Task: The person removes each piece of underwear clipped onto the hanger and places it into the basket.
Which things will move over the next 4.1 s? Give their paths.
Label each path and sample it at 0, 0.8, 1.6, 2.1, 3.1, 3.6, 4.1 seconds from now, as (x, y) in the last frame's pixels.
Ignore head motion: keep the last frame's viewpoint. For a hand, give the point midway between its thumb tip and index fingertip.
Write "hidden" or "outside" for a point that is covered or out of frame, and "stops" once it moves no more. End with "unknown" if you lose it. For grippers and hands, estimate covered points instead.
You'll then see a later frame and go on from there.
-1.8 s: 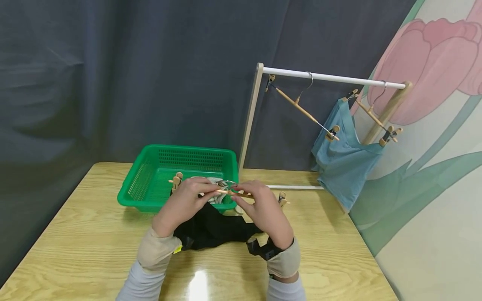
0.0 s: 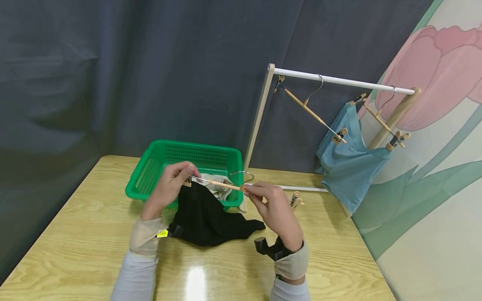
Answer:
wooden clip hanger: (241, 189) (242, 187) (260, 186) (301, 203) (347, 164) (356, 125) (355, 115)
left hand: (202, 172) (202, 172) (214, 160) (246, 155) (257, 146) stops
right hand: (249, 192) (248, 190) (267, 189) (307, 206) (354, 164) (360, 129) (356, 118)

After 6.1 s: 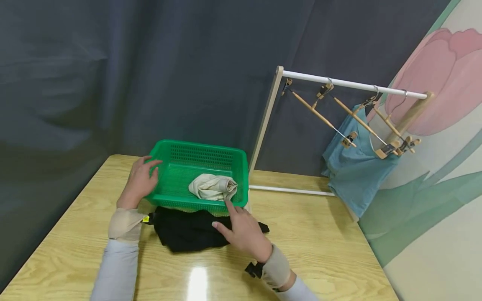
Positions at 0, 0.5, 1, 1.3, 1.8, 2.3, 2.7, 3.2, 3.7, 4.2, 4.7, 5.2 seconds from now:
black underwear: (200, 231) (198, 229) (204, 229) (208, 232) (214, 235) (221, 246) (219, 248) (215, 204) (213, 164) (210, 173) (209, 179) (211, 180)
left hand: (165, 164) (145, 169) stops
right hand: (226, 210) (203, 232) (214, 220) (215, 222) (216, 225) (227, 235) (222, 233) (223, 191) (223, 153) (217, 161) (219, 177) (223, 180)

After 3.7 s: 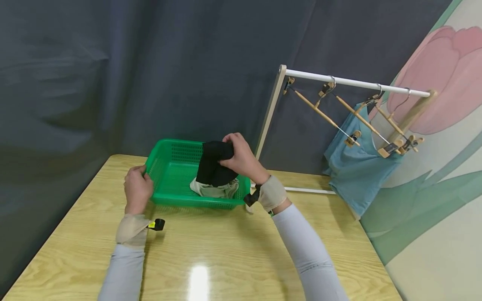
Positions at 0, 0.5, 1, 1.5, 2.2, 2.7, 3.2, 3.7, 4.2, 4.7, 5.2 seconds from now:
black underwear: (216, 165) (213, 173) (212, 179) (214, 180) (215, 180) stops
wooden clip hanger: (389, 120) (389, 120) (389, 120) (389, 120) (389, 120) (389, 120) (389, 120) (389, 120) (390, 120) (391, 120) (399, 115)
left hand: (149, 169) (149, 169) (149, 169) (150, 169) (154, 167) (209, 170) (251, 170) (263, 151) stops
right hand: (226, 153) (219, 160) (221, 177) (225, 180) (228, 178) (261, 206) (355, 191) (423, 131) (417, 128) (410, 140) (424, 131)

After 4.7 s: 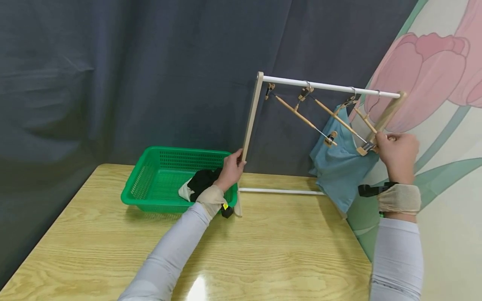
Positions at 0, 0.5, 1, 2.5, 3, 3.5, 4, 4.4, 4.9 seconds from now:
wooden clip hanger: (366, 120) (373, 115) (382, 116) (368, 159) (335, 174) (300, 191) (283, 203) (269, 208) (244, 204)
light blue underwear: (340, 164) (346, 160) (352, 163) (345, 193) (334, 206) (314, 218) (300, 231) (288, 237) (264, 240)
left hand: (250, 154) (250, 154) (250, 154) (250, 154) (250, 154) (248, 158) (260, 194) (259, 206) (243, 207)
right hand: (384, 138) (395, 130) (410, 133) (391, 176) (361, 187) (338, 202) (324, 212) (314, 213) (288, 207)

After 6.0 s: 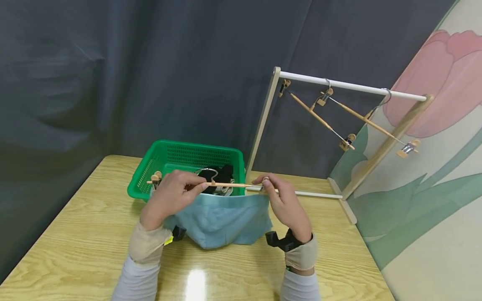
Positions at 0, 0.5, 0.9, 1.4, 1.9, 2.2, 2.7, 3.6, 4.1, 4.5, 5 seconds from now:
wooden clip hanger: (213, 184) (214, 183) (216, 182) (216, 182) (217, 182) (221, 183) (229, 190) (239, 186) (240, 186) (247, 189) (292, 202)
light blue underwear: (220, 219) (221, 219) (222, 219) (222, 220) (214, 230) (215, 230) (219, 232) (204, 224) (212, 232) stops
left hand: (209, 191) (215, 188) (216, 184) (217, 184) (219, 185) (223, 187) (230, 191) (200, 176) (200, 175) (207, 172) (227, 164)
right hand: (264, 181) (263, 182) (265, 180) (264, 179) (266, 180) (264, 176) (238, 193) (248, 190) (248, 190) (255, 193) (298, 207)

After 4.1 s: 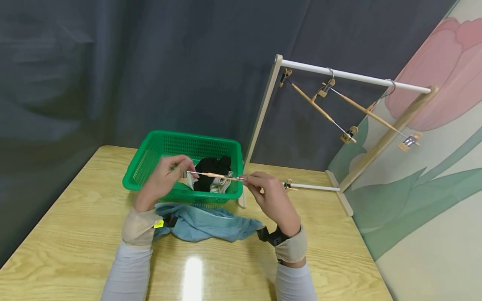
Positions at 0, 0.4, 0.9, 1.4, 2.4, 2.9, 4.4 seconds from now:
wooden clip hanger: (239, 179) (245, 182) (291, 195) (338, 196) (398, 194) (403, 161) (397, 118)
left hand: (198, 167) (204, 164) (225, 156) (249, 147) (258, 145) stops
right hand: (247, 183) (253, 186) (297, 200) (345, 201) (405, 192) (409, 158) (405, 129)

